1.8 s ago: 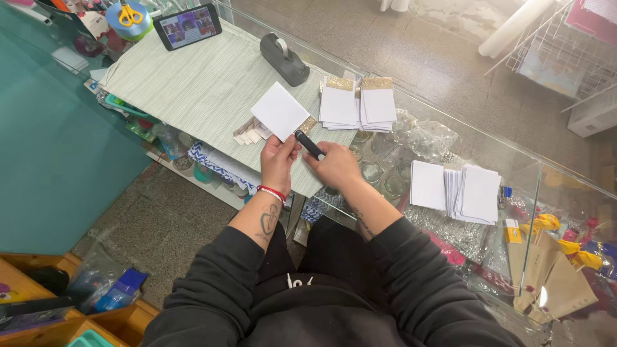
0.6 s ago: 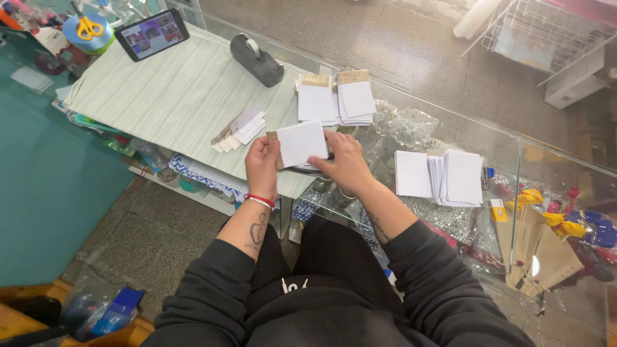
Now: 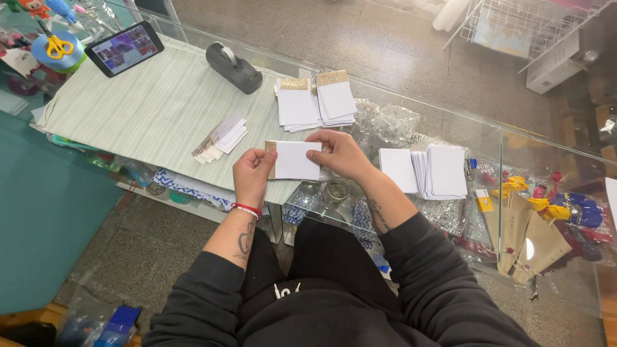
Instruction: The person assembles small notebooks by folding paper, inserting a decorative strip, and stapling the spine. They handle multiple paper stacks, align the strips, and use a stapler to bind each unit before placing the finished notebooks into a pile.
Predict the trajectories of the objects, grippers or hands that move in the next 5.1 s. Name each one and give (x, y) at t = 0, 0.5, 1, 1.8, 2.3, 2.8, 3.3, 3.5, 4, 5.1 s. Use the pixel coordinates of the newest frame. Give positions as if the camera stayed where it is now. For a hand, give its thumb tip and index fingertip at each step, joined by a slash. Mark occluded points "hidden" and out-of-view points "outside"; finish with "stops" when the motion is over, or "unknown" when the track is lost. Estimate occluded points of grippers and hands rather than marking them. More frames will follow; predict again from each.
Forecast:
white notebook with gold glitter spine: (293, 160) (334, 93) stops
folded white paper booklet: (397, 170) (397, 170) (397, 170) (397, 170) (397, 170) (396, 170) (396, 170) (396, 170) (395, 170) (293, 175)
left hand: (276, 150)/(272, 156) (258, 148)/(267, 152) (260, 147)/(268, 152) (261, 148)/(269, 153) (261, 149)/(269, 153) (261, 148)/(269, 154) (262, 148)/(269, 154) (261, 148)/(269, 154) (261, 148)/(269, 154) (293, 171)/(288, 164)
right hand: (314, 156)/(310, 144) (345, 106)/(349, 101) (337, 106)/(354, 97) (396, 168)/(389, 150) (394, 168)/(389, 148) (396, 163)/(389, 148) (394, 168)/(388, 149) (393, 168)/(387, 149) (392, 170)/(389, 149) (298, 150)/(288, 141)

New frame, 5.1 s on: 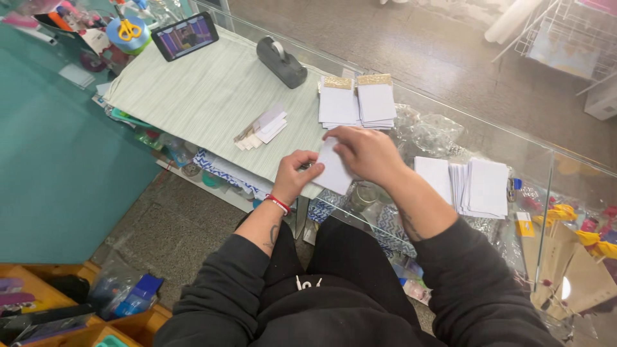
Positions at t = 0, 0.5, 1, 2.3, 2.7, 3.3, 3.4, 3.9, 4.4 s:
black and silver plier stapler: hidden (330, 165) (333, 153) (353, 150) stops
folded white paper booklet: (333, 168) (303, 144) (309, 146) (315, 156) (317, 154) (313, 159) stops
pale patterned paper strip: hidden hidden hidden hidden (277, 126) (277, 126) (277, 126) (281, 121) (300, 123)
left hand: (327, 166)/(324, 159) (295, 142)/(301, 141) (303, 146)/(307, 144) (307, 161)/(308, 151) (288, 149)/(294, 139) (269, 119)/(267, 119) (270, 118)/(268, 119) (271, 117)/(268, 118) (289, 120)/(288, 122)
right hand: (337, 146)/(327, 137) (323, 180)/(324, 153) (338, 156)/(336, 135) (325, 163)/(329, 166) (330, 162)/(329, 157) (327, 165)/(325, 155) stops

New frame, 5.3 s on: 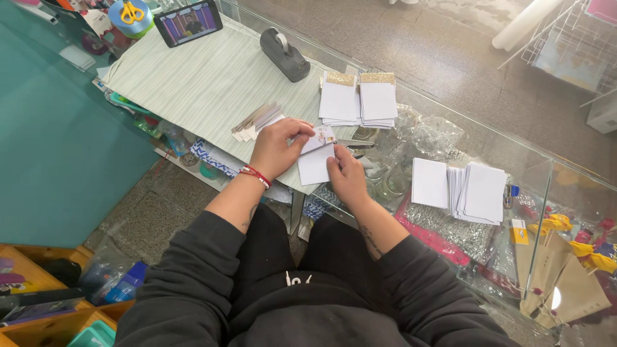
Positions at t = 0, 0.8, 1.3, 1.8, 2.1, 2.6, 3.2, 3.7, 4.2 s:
black and silver plier stapler: (353, 147) (353, 147) (353, 147) (353, 147) (353, 147) (353, 147) (353, 147) (353, 147) (333, 149)
folded white paper booklet: (315, 161) (315, 162) (315, 163) (315, 163) (315, 165) (319, 140) (340, 138) (326, 140) (302, 116)
pale patterned paper strip: (317, 139) (317, 141) (317, 141) (314, 141) (315, 142) (301, 127) (313, 137) (303, 145) (293, 134)
left hand: (307, 136)/(312, 136) (309, 137)/(314, 131) (313, 140)/(313, 136) (313, 144)/(313, 138) (314, 145)/(314, 141) (303, 129)/(304, 127) (323, 141)/(323, 138) (305, 153)/(302, 147) (296, 140)/(292, 137)
right hand: (331, 160)/(324, 151) (332, 159)/(324, 148) (333, 157)/(325, 147) (332, 156)/(325, 146) (331, 156)/(323, 146) (330, 154)/(337, 143) (329, 152)/(326, 171) (321, 161)/(324, 178) (334, 160)/(348, 130)

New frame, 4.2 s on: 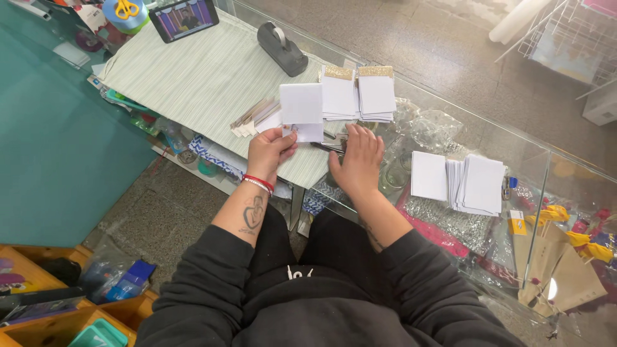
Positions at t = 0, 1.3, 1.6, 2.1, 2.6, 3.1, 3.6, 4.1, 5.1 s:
black and silver plier stapler: (334, 145) (322, 144) (322, 145) (321, 147) (317, 156) (330, 157) stops
folded white paper booklet: (302, 112) (299, 98) (294, 101) (285, 98) (316, 105) (332, 139) (430, 109) (410, 123) (407, 124)
pale patterned paper strip: (293, 130) (297, 126) (296, 128) (287, 124) (289, 121) (332, 137) (434, 93) (412, 108) (409, 110)
left hand: (296, 137)/(292, 134) (304, 131)/(297, 129) (305, 131)/(301, 130) (296, 128)/(295, 131) (294, 131)/(290, 127) (323, 138)/(321, 136) (306, 139)/(297, 120) (302, 142)/(300, 128) (301, 144)/(304, 140)
right hand: (334, 156)/(348, 126) (313, 155)/(326, 158) (316, 156)/(327, 158) (313, 161)/(325, 149) (310, 168)/(325, 142) (336, 142)/(336, 136) (436, 117)/(446, 113) (429, 139)/(425, 133) (426, 175)/(425, 154)

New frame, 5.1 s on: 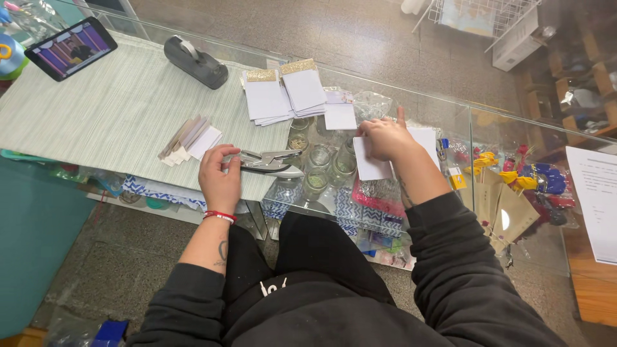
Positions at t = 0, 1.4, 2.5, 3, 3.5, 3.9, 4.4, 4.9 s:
black and silver plier stapler: (271, 163) (267, 168) (291, 149) stops
folded white paper booklet: (371, 158) (222, 161) (229, 166) (230, 165) stops
left hand: (237, 159)/(238, 154) (231, 161)/(224, 152) (245, 167)/(230, 158) (240, 156)/(233, 156) (246, 164)/(241, 156) (229, 175)/(233, 154) (193, 152)/(193, 146) (206, 155)/(200, 151)
right hand: (367, 157)/(362, 137) (263, 187)/(257, 147) (255, 166)/(255, 164) (253, 168)/(256, 165) (257, 164)/(259, 165) (258, 164)/(259, 162) (258, 166)/(254, 158) (258, 166)/(253, 157)

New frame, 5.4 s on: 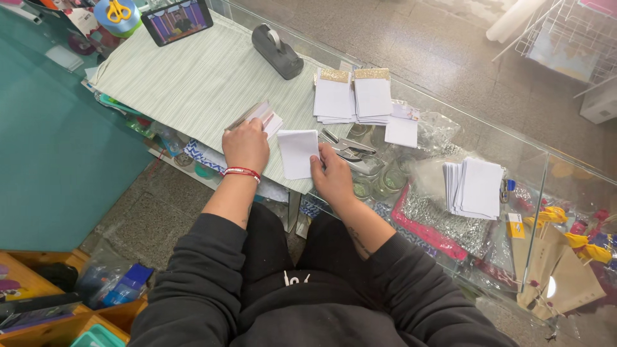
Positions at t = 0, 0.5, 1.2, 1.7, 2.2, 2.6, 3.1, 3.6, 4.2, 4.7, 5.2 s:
folded white paper booklet: (298, 154) (297, 155) (299, 156) (304, 160) (307, 159) (308, 160) (309, 160) (309, 153) (307, 153) (306, 150) (303, 142)
pink patterned paper strip: (273, 125) (274, 130) (294, 128) (300, 137) (304, 137) (306, 136) (305, 137) (294, 135) (292, 146) (288, 142) (283, 134)
left hand: (264, 135)/(259, 133) (260, 134)/(257, 135) (280, 135)/(281, 132) (293, 144)/(295, 132) (301, 143)/(303, 136) (302, 137)/(306, 136) (300, 143)/(303, 140) (300, 143)/(298, 142) (298, 147)/(301, 149) (297, 144)/(299, 145) (288, 138)/(292, 136)
right hand: (314, 160)/(312, 150) (312, 161)/(309, 150) (314, 161)/(309, 151) (317, 158)/(311, 148) (321, 158)/(314, 147) (322, 158)/(315, 146) (322, 159)/(315, 145) (309, 163)/(320, 135) (299, 170)/(314, 135) (301, 165)/(324, 130) (294, 165)/(328, 129)

